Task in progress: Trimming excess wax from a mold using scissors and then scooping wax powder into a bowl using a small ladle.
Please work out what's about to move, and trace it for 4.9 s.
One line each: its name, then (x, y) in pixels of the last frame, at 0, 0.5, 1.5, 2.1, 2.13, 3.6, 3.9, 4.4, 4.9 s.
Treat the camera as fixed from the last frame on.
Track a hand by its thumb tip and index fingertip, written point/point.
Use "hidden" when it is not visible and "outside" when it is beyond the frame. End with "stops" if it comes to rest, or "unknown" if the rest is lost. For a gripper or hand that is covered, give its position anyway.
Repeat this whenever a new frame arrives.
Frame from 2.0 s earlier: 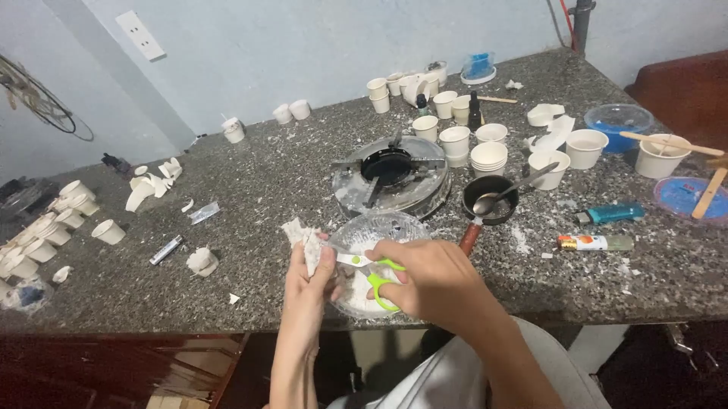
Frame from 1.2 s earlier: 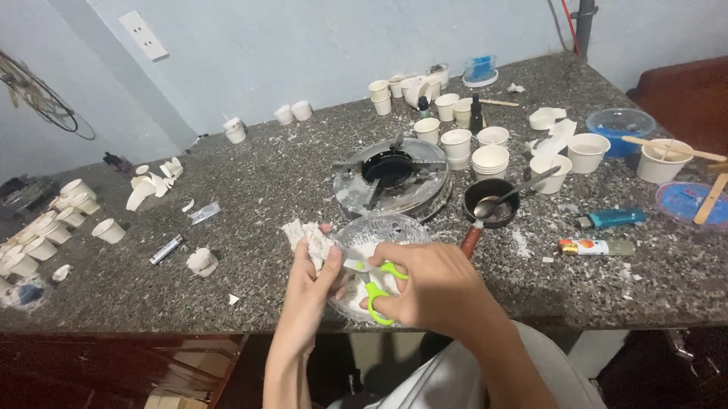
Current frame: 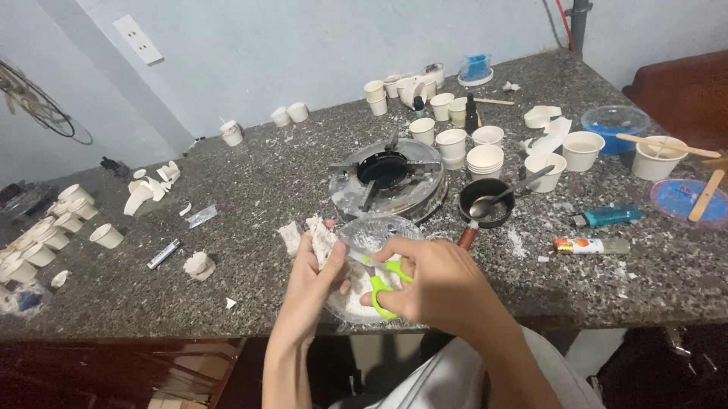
left hand: (345, 246)/(337, 225) (340, 248)/(314, 224) (343, 245)/(331, 228) (343, 240)/(337, 218) (342, 241)/(338, 218) (353, 242)/(345, 234) (348, 238)/(337, 235) (351, 244)/(339, 218) (354, 241)/(340, 233)
right hand: (388, 300)/(380, 276) (385, 300)/(373, 258) (393, 295)/(378, 263) (388, 308)/(375, 267) (390, 307)/(377, 267) (382, 293)/(374, 249) (390, 294)/(373, 256) (393, 308)/(381, 268) (392, 286)/(380, 253)

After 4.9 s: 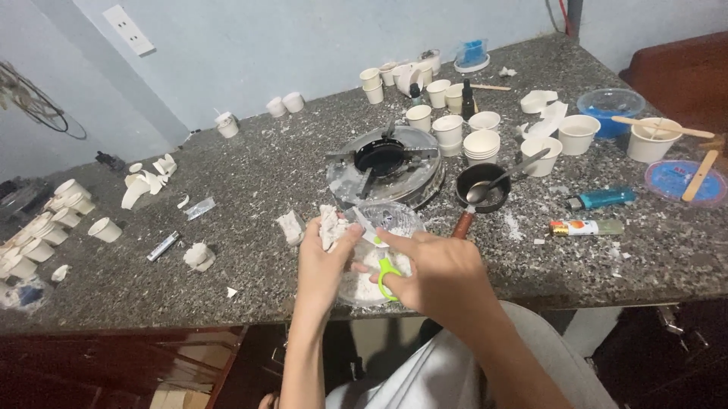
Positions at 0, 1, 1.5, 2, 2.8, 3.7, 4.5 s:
left hand: (354, 225)/(339, 218) (353, 236)/(342, 216) (360, 219)/(333, 206) (353, 220)/(327, 191) (351, 229)/(338, 210) (353, 220)/(324, 197) (342, 229)/(316, 216)
right hand: (392, 267)/(379, 234) (391, 284)/(381, 248) (387, 269)/(381, 237) (389, 282)/(374, 240) (401, 272)/(380, 233) (387, 280)/(370, 238) (393, 270)/(374, 231)

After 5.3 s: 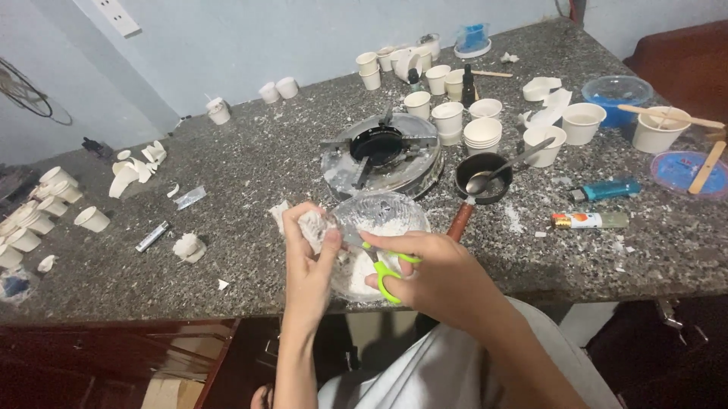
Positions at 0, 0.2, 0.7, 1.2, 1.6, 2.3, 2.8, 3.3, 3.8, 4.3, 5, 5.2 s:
left hand: (331, 227)/(322, 214) (341, 219)/(315, 206) (339, 222)/(309, 201) (347, 219)/(320, 204) (339, 223)/(312, 199) (348, 213)/(302, 199) (342, 228)/(321, 205) (355, 224)/(321, 207) (333, 224)/(313, 205) (343, 228)/(314, 207) (335, 230)/(313, 210) (335, 233)/(320, 217)
right hand: (380, 281)/(366, 239) (394, 267)/(372, 230) (378, 278)/(359, 236) (391, 268)/(368, 230) (386, 277)/(363, 237) (388, 273)/(365, 233) (389, 279)/(366, 243) (391, 275)/(370, 234) (370, 289)/(358, 245) (386, 284)/(368, 236) (379, 291)/(359, 249) (383, 289)/(360, 248)

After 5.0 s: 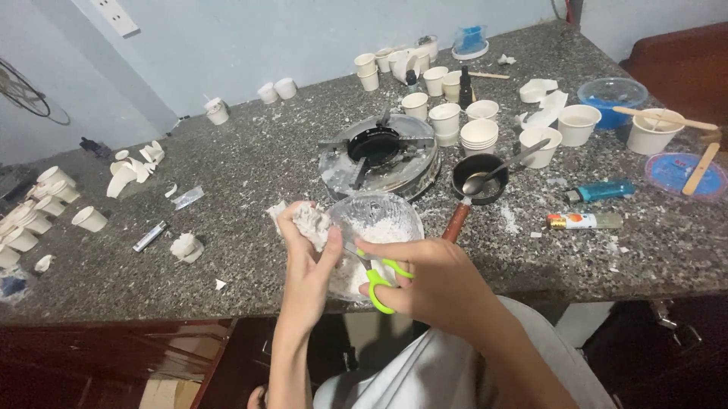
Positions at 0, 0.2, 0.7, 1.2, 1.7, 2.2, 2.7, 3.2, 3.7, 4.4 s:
green-handled scissors: (371, 266) (372, 267) (370, 256) (367, 268) (366, 273) (368, 258) (366, 259) (383, 248) (369, 263) (370, 266)
left hand: (335, 229)/(313, 209) (335, 233)/(320, 216) (344, 223)/(311, 207) (331, 232)/(306, 207) (327, 236)/(312, 223) (338, 222)/(325, 217) (307, 220)/(319, 202) (303, 223)/(316, 201) (306, 222)/(311, 201) (331, 231)/(321, 193)
right hand: (379, 291)/(359, 248) (382, 289)/(360, 247) (383, 276)/(366, 237) (379, 292)/(359, 250) (373, 297)/(353, 251) (377, 280)/(364, 229) (378, 282)/(359, 234) (388, 265)/(383, 223) (375, 283)/(361, 239) (371, 289)/(359, 248)

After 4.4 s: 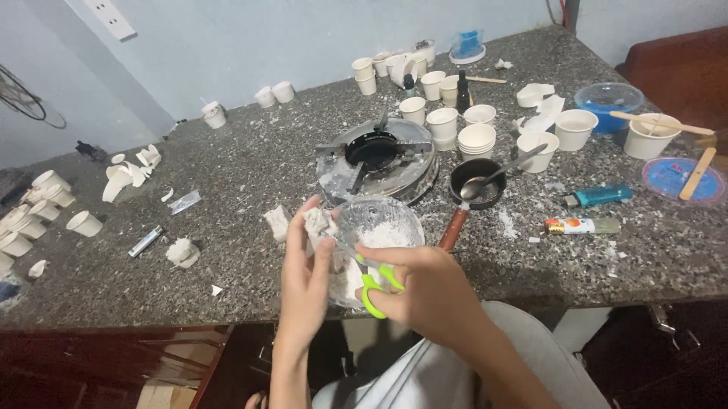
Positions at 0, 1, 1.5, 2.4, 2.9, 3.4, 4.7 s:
green-handled scissors: (367, 272) (363, 271) (364, 272) (362, 274) (365, 267) (360, 278) (420, 206)
white molded wax chunk: (320, 226) (305, 231) (304, 236) (303, 232) (291, 232) (314, 233) (295, 240)
left hand: (328, 237)/(318, 198) (274, 230)/(299, 211) (280, 228)/(310, 213) (280, 224)/(310, 214) (266, 217)/(297, 214) (298, 222)/(297, 273) (275, 224)/(302, 206)
right hand: (368, 294)/(356, 253) (371, 294)/(353, 247) (366, 294)/(349, 249) (363, 295)/(347, 246) (357, 288)/(354, 243) (369, 302)/(353, 249) (414, 224)/(423, 181)

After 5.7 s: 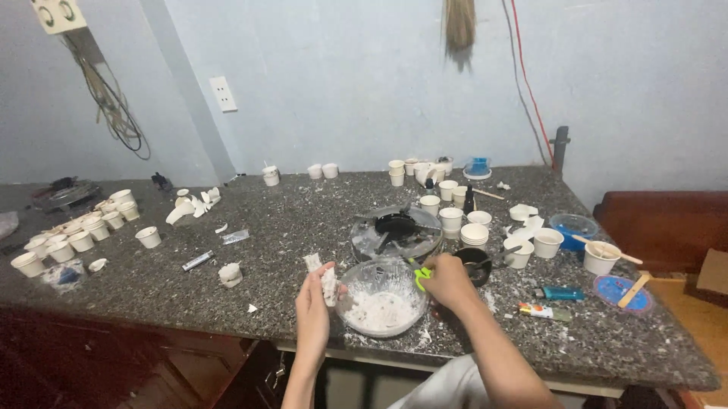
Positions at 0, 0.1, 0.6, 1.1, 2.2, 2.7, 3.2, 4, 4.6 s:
green-handled scissors: (419, 272) (424, 269) (429, 286) (437, 292) (405, 295) (395, 301) (392, 298) (405, 270) (428, 299)
white molded wax chunk: (329, 286) (326, 286) (324, 279) (333, 287) (360, 270) (347, 268) (336, 270) (344, 257) (327, 208)
left hand: (316, 276)/(334, 264) (312, 277)/(330, 265) (322, 276)/(326, 261) (348, 291)/(332, 261) (354, 266)/(360, 246) (336, 266)/(339, 251) (324, 269)/(339, 260) (345, 263)/(343, 241) (332, 210)/(338, 193)
right hand: (418, 282)/(421, 268) (428, 282)/(427, 265) (442, 299)/(428, 279) (443, 307)/(439, 287) (406, 311)/(397, 288) (392, 315)/(390, 294) (390, 313)/(385, 289) (405, 287)/(411, 271) (428, 312)/(427, 296)

